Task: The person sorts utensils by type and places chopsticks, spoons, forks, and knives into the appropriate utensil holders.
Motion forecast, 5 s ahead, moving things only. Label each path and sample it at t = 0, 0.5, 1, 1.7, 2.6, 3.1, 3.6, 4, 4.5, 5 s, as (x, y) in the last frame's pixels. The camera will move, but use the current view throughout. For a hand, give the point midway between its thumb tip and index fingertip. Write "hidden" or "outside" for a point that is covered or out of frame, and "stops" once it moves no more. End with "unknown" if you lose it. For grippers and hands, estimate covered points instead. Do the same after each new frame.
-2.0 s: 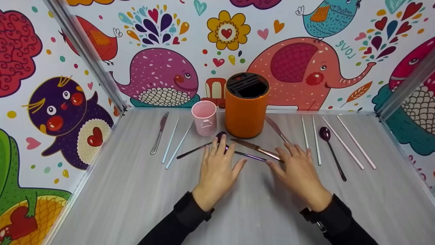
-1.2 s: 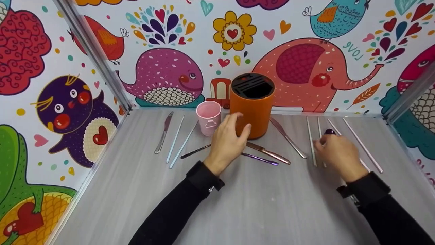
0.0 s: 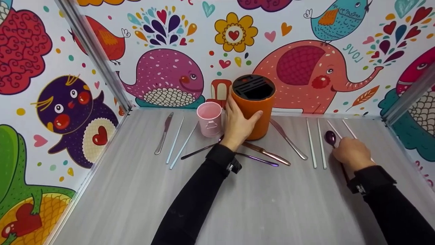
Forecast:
purple metal spoon: (339, 156) (336, 155) (330, 140) (301, 87) (267, 81) (259, 84) (255, 87) (252, 87) (251, 87) (244, 90)
right hand: (339, 156) (336, 154) (328, 139) (301, 89) (264, 84) (255, 93) (253, 99) (253, 99) (252, 101) (259, 98)

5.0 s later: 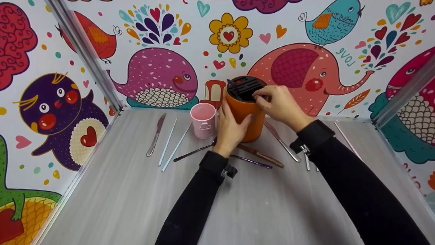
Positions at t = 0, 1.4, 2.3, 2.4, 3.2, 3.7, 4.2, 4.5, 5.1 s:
pale green chopstick: (307, 159) (307, 159) (307, 159) (302, 143) (299, 122) (297, 85) (302, 65) (303, 63) (280, 79)
right hand: (253, 100) (292, 121) (305, 142) (304, 143) (298, 126) (297, 91) (299, 70) (300, 69) (281, 81)

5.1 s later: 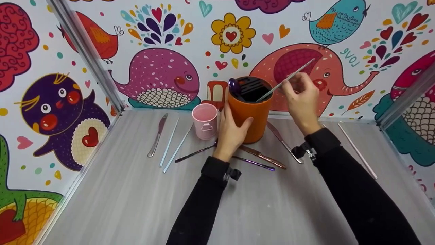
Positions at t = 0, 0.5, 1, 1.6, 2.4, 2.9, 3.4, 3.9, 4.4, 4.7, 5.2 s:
pale green chopstick: (284, 81) (274, 87) stops
pale green chopstick: (319, 153) (319, 153) (319, 153) (319, 153) (319, 153) (319, 153) (319, 153) (315, 147) (311, 141) (304, 134) (285, 118)
right hand: (284, 82) (272, 91) (271, 93) (276, 95) (292, 104) (306, 118) (316, 136) (316, 146) (310, 141) (302, 133) (290, 116)

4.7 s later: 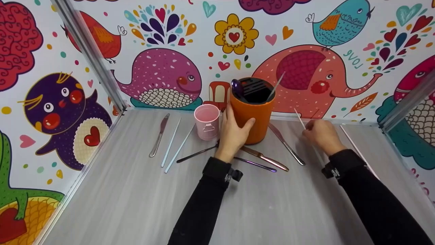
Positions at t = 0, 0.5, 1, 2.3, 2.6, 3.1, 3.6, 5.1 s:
pale green chopstick: (309, 136) (293, 120) (291, 97) (286, 85) (281, 85) (279, 87) (277, 89) (275, 89)
right hand: (304, 135) (292, 118) (294, 99) (285, 88) (279, 90) (273, 95) (273, 96) (289, 131)

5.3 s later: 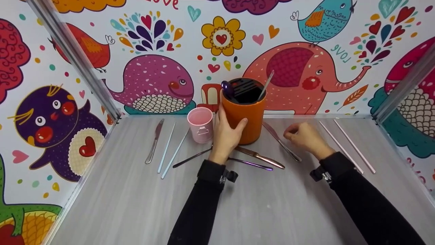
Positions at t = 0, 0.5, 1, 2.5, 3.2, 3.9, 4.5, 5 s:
silver table knife: (281, 142) (280, 141) (280, 141) (285, 138) (288, 143) (252, 134) (225, 116) (214, 109)
right hand: (283, 138) (280, 146) (281, 148) (289, 146) (292, 152) (251, 141) (226, 121) (212, 114)

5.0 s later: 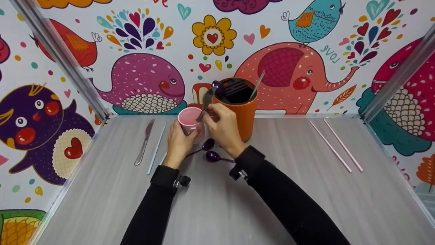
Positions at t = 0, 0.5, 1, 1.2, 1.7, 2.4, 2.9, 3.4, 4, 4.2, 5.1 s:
silver table knife: (205, 109) (195, 114) (193, 119) (193, 117) (196, 116) (202, 118) stops
rose gold table knife: (255, 158) (255, 158) (255, 158) (255, 158) (255, 158) (255, 158) (255, 158) (255, 158) (244, 153) stops
right hand: (203, 114) (194, 118) (193, 128) (193, 127) (197, 126) (202, 137) (217, 139) (238, 146) (251, 162) (251, 162) (252, 158)

